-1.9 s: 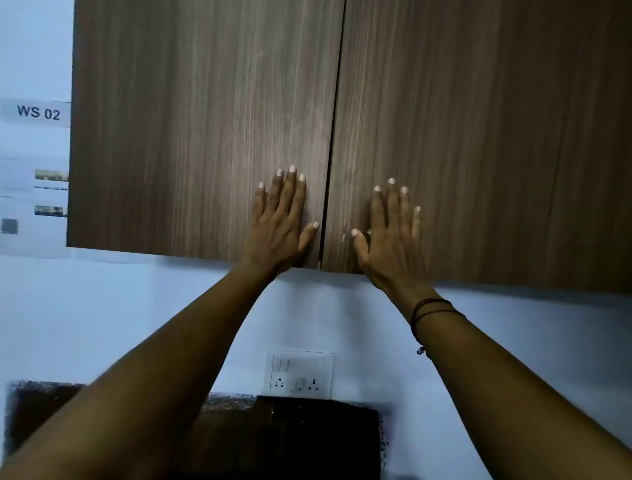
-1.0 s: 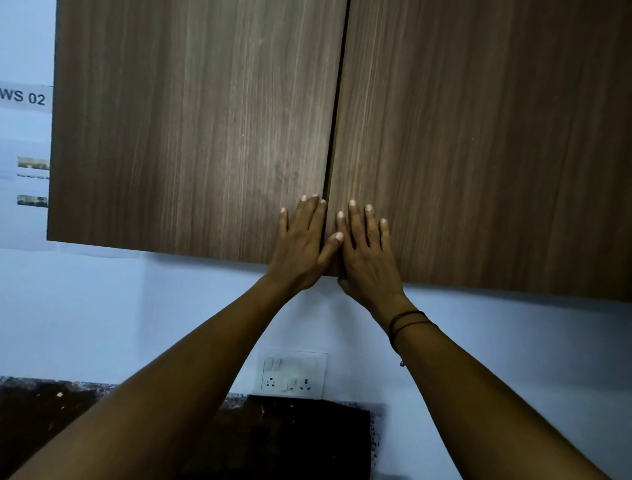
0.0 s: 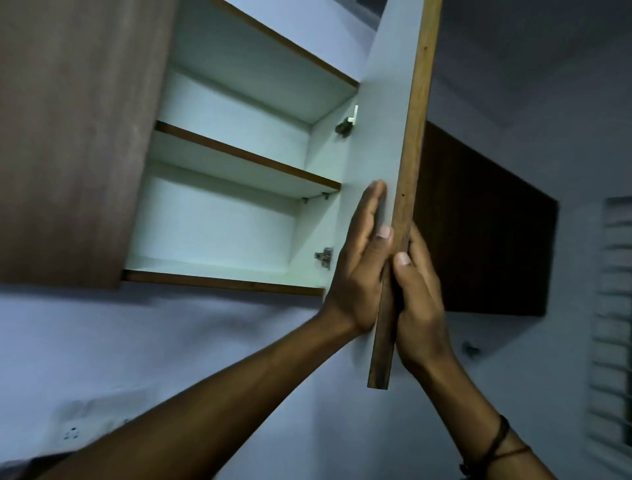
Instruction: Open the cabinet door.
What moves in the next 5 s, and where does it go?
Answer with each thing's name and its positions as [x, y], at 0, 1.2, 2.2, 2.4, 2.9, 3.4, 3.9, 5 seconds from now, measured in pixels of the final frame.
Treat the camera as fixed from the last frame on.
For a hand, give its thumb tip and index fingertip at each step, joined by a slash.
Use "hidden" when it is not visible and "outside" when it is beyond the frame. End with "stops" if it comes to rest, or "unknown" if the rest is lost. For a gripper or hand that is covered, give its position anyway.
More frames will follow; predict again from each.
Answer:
wooden cabinet door: [390, 168] [457, 176] [303, 201] [303, 201] [303, 201] hidden hidden hidden
wooden cabinet door: [74, 144] hidden outside outside outside hidden hidden hidden
left hand: [385, 227]/[380, 187] [515, 273]/[492, 227] [116, 221]/[113, 184] [121, 226]/[116, 187] [82, 213]/[60, 155] outside unknown
right hand: [395, 252]/[393, 209] [520, 265]/[544, 230] [118, 221]/[149, 206] [124, 215]/[134, 209] [89, 209]/[91, 194] outside unknown

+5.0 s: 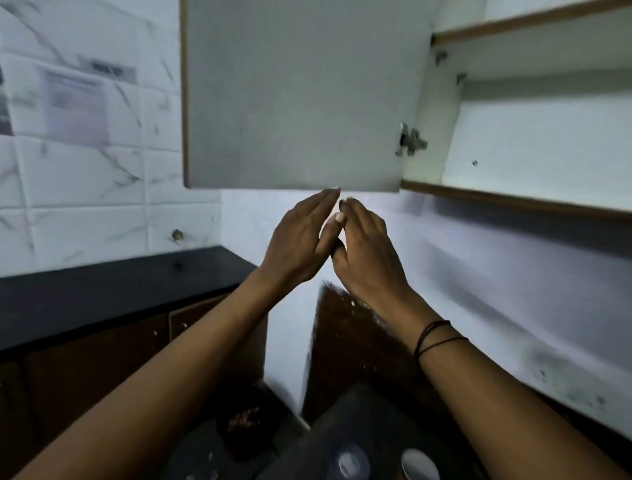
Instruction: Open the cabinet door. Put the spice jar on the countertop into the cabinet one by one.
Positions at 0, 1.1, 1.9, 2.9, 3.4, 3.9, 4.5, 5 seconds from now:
gray-lidded jar of garam masala: [349, 464] [359, 474] [395, 474] [457, 266] [494, 181] [481, 150] [453, 164] [451, 167]
left hand: [337, 214]/[335, 191] [355, 461]/[356, 462] [385, 441]/[386, 449] [456, 237]/[447, 243] [464, 182]/[469, 167] [457, 147]/[460, 143] [438, 171]/[444, 165] [456, 172]/[460, 169]
right hand: [340, 239]/[343, 204] outside/[361, 461] [422, 462]/[395, 450] [474, 265]/[466, 249] [525, 177]/[525, 185] [496, 166]/[493, 149] [455, 180]/[456, 175] [470, 178]/[468, 171]

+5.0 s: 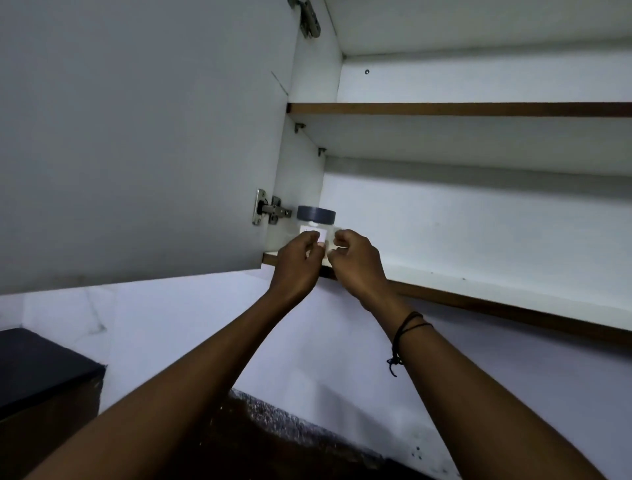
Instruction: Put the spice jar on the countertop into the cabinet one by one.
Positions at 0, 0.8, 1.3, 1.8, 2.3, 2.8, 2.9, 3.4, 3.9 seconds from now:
gray-lidded jar of black pepper: outside outside outside outside outside outside outside outside [394, 324]
left hand: [317, 244]/[323, 240] outside outside outside outside outside outside outside [376, 280]/[366, 279]
right hand: [332, 251]/[330, 243] outside outside outside outside outside outside outside [431, 308]/[403, 298]

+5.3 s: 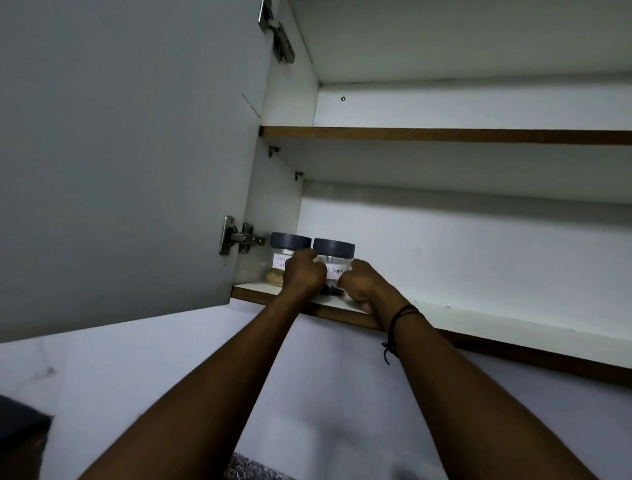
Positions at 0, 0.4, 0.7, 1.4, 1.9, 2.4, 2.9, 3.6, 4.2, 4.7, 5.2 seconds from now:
steel-lidded jar of red chilli powder: outside outside outside outside outside outside outside [391, 355] [384, 265] [376, 270] [371, 271]
left hand: [314, 268]/[323, 268] [323, 296]/[332, 285] [322, 432]/[339, 425] outside outside outside outside [367, 317]/[357, 337] [366, 264]/[375, 258] [364, 273]/[369, 270] outside/[426, 479]
right hand: [336, 287]/[329, 279] [355, 292]/[351, 274] [334, 440]/[329, 419] outside outside outside outside [426, 348]/[423, 352] [405, 271]/[393, 262] [387, 284]/[380, 280] outside/[403, 457]

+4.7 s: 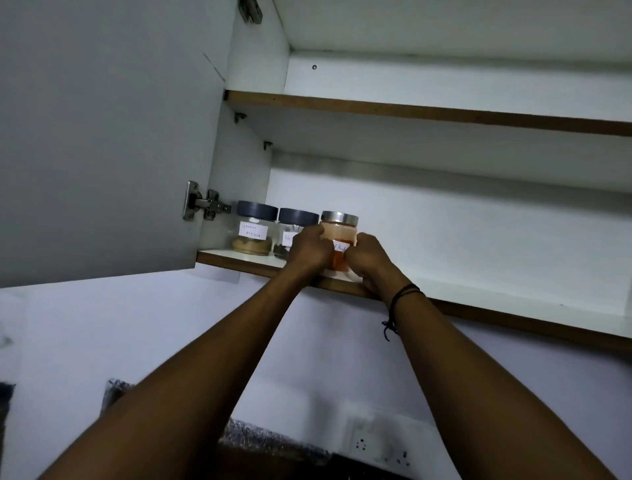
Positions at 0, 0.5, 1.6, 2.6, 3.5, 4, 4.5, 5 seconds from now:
steel-lidded jar of dark cloves: hidden hidden outside outside [395, 245] [382, 249] stops
left hand: [326, 242]/[331, 240] [347, 425]/[365, 412] outside outside [372, 220]/[374, 227] [370, 251]/[371, 249] [378, 286]/[383, 270] outside
right hand: [346, 253]/[340, 249] [349, 434]/[348, 397] outside outside [403, 258]/[418, 230] [389, 264]/[398, 248] [406, 304]/[404, 286] outside

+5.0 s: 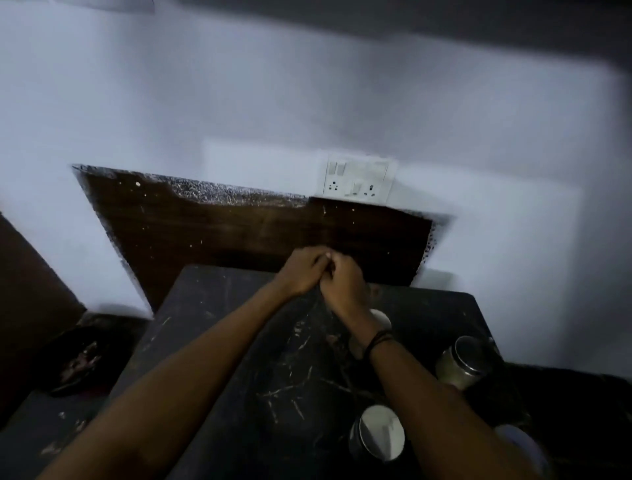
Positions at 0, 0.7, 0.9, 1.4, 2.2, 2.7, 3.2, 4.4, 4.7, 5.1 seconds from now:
steel-lidded jar of brown cinnamon: [373, 329] [371, 328] [366, 328] [360, 331] [367, 365] [417, 200] outside outside outside outside
left hand: [325, 257]/[334, 262] [362, 320]/[370, 319] [358, 314]/[363, 316] [352, 298]/[357, 305] [366, 344]/[363, 338] [443, 155]/[424, 150] outside outside outside [410, 249]/[425, 245]
right hand: [323, 270]/[321, 257] [360, 334]/[367, 315] [353, 331]/[376, 313] [386, 312]/[376, 302] [393, 340]/[363, 344] [478, 170]/[431, 166] outside outside outside [407, 264]/[402, 243]

